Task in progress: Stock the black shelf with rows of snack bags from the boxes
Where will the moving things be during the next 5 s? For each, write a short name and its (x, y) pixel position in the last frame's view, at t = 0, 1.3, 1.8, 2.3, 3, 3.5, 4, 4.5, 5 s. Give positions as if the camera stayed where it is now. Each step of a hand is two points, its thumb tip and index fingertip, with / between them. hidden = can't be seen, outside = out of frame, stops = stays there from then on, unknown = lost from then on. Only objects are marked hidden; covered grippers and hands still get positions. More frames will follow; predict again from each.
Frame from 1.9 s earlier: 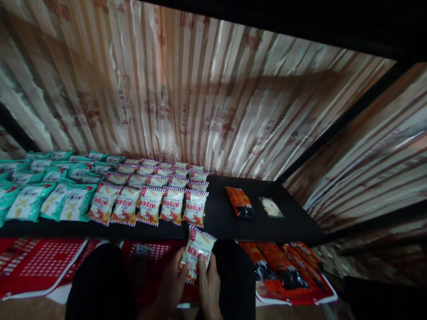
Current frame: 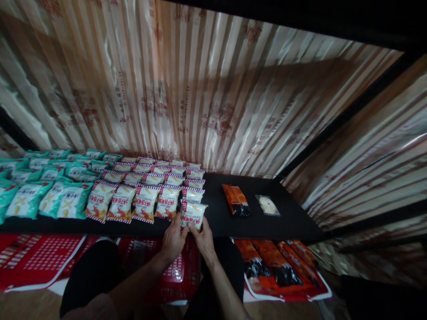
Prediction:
left hand: (185, 226)/(183, 213) (179, 234)/(179, 218) (178, 238)/(183, 222) (180, 235)/(183, 220) (186, 231)/(196, 222) (187, 230)/(196, 221) stops

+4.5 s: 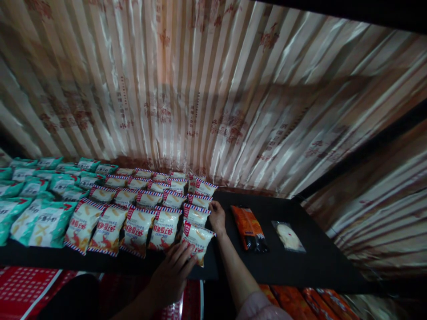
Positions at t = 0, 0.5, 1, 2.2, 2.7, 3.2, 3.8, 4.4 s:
left hand: (185, 273)/(197, 259) (184, 272)/(197, 257) (182, 271)/(197, 256) (179, 273)/(196, 256) (180, 275)/(196, 256) (180, 275)/(196, 254) (180, 275)/(195, 254) (164, 290)/(177, 268)
right hand: (209, 204)/(207, 205) (206, 202)/(204, 203) (205, 201)/(204, 202) (208, 200)/(208, 202) (204, 206)/(203, 207) (205, 204)/(204, 206) (194, 247)/(199, 234) (194, 247)/(199, 235)

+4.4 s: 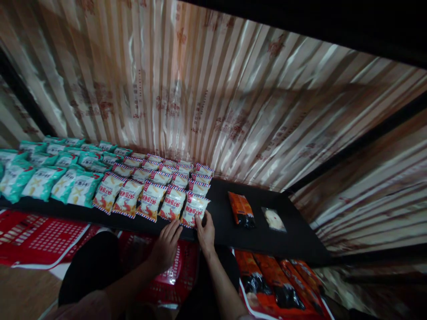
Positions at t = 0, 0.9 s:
right hand: (197, 215)/(201, 209) (198, 225)/(205, 217)

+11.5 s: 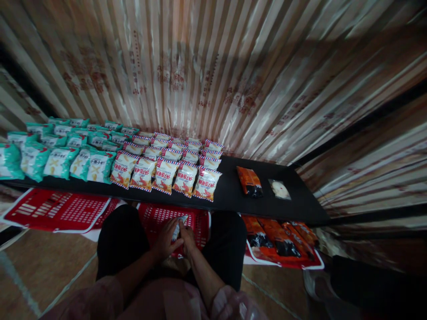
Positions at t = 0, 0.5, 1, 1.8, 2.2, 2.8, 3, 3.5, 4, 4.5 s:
left hand: (181, 240)/(181, 222) (179, 237)/(181, 222) (178, 227)/(181, 219) (177, 222)/(180, 225) (177, 221)/(178, 225) (181, 216)/(178, 219) (182, 213)/(177, 219) (178, 211)/(177, 215) (176, 217)/(175, 220) (170, 217)/(173, 217)
right hand: (180, 218)/(179, 228) (181, 218)/(179, 227) (183, 219)/(184, 219) (183, 222)/(178, 218) (183, 220)/(179, 223) (178, 221)/(177, 219) (178, 219)/(177, 218) (183, 215)/(182, 220) (186, 212)/(183, 218) (186, 212)/(182, 218)

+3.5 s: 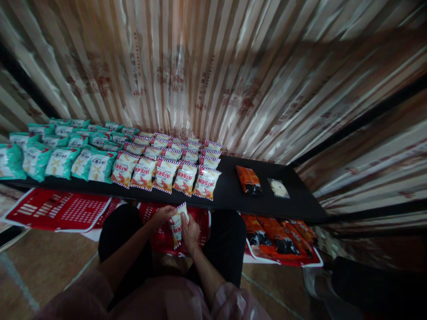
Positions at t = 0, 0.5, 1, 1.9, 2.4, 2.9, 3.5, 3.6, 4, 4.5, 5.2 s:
white and red snack bag: (177, 226) (178, 222) (178, 221) (179, 219) (183, 220) (185, 220) (184, 206) (185, 204) (188, 198) (187, 189) (186, 187)
left hand: (178, 210)/(177, 214) (176, 216)/(175, 219) (171, 215)/(174, 216) (172, 206)/(175, 212) (176, 210)/(180, 214) (179, 228)/(179, 218) (180, 215)/(179, 205) (179, 213)/(179, 203) (180, 205)/(178, 195) (177, 200)/(177, 191) (178, 206)/(182, 196)
right hand: (184, 214)/(182, 219) (187, 211)/(183, 217) (187, 211)/(182, 217) (184, 221)/(182, 216) (187, 221)/(186, 218) (188, 223)/(188, 218) (189, 215)/(191, 206) (189, 214)/(190, 206) (192, 206)/(192, 201) (190, 197)/(191, 193) (189, 195)/(191, 190)

